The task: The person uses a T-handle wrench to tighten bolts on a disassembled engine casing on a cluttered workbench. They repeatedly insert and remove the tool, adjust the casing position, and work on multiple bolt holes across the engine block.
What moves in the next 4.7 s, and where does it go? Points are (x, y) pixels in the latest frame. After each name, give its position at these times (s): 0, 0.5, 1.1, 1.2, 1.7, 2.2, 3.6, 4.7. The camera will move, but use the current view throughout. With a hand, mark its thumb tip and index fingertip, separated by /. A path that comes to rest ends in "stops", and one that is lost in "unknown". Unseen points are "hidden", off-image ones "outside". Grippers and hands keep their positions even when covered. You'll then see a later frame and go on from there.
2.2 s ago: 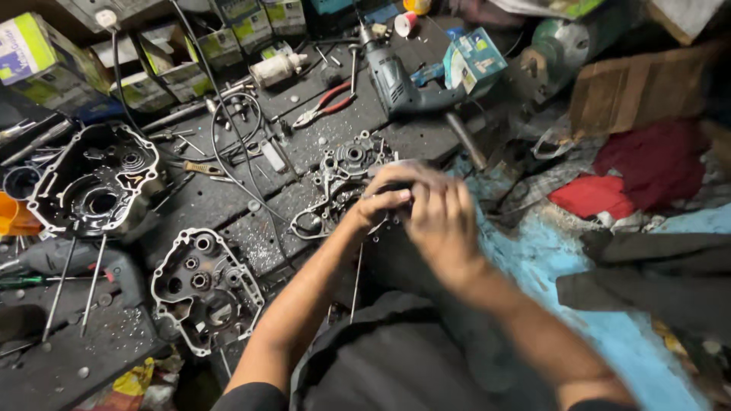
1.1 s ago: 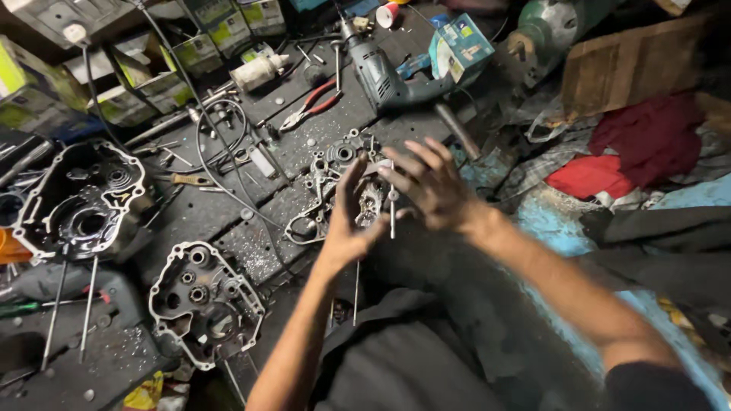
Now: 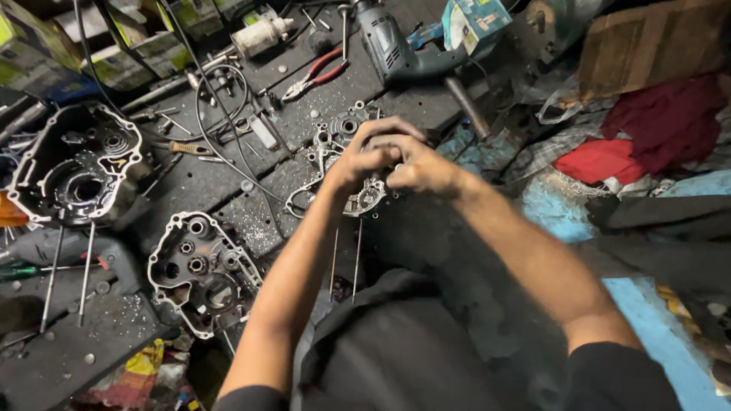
left hand: (391, 158)/(416, 144) (379, 165)/(386, 118) (398, 177)/(428, 161) (398, 162)/(422, 144) (398, 169)/(432, 162) (368, 175)/(397, 168) (388, 193)/(395, 171) (375, 200)/(391, 172)
right hand: (392, 185)/(368, 159) (389, 183)/(390, 138) (396, 181)/(413, 176) (394, 185)/(407, 167) (389, 186)/(376, 148) (351, 166)/(390, 136) (372, 177)/(386, 188) (398, 128)/(373, 134)

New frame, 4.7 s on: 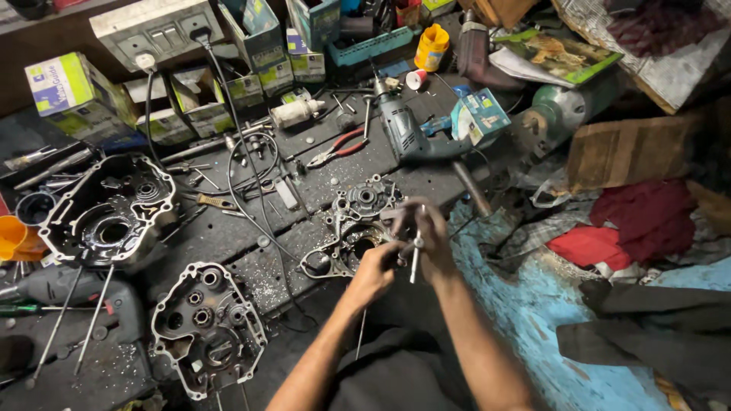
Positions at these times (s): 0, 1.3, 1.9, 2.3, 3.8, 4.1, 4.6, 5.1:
left hand: (388, 271)/(404, 246) (387, 274)/(399, 246) (386, 252)/(386, 230) (398, 209)/(419, 202) (387, 272)/(404, 245) stops
right hand: (420, 211)/(396, 213) (423, 234)/(397, 224) (416, 224)/(395, 234) (401, 256)/(435, 223) (401, 249)/(412, 226) (421, 261)/(398, 253) (406, 265)/(412, 226) (409, 239)/(390, 220)

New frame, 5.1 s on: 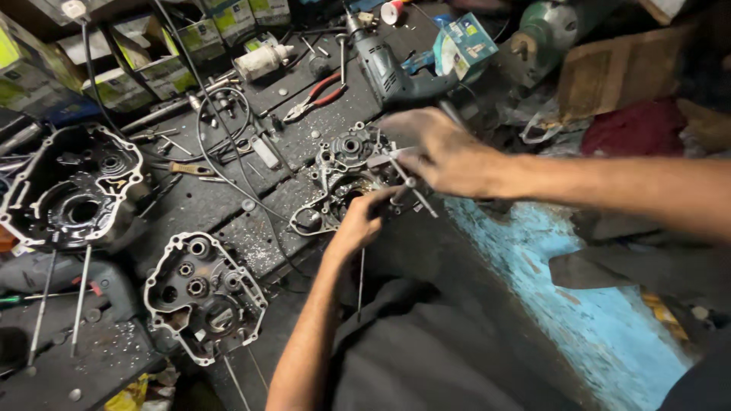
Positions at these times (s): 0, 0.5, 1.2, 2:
metal T-handle wrench: (410, 184) (411, 183) (386, 175) (416, 184)
left hand: (376, 220)/(397, 189) (376, 223)/(400, 186) (403, 210)/(386, 192) (396, 206)/(392, 188)
right hand: (401, 176)/(379, 159) (410, 180)/(377, 162) (418, 180)/(372, 178) (395, 205)/(402, 187)

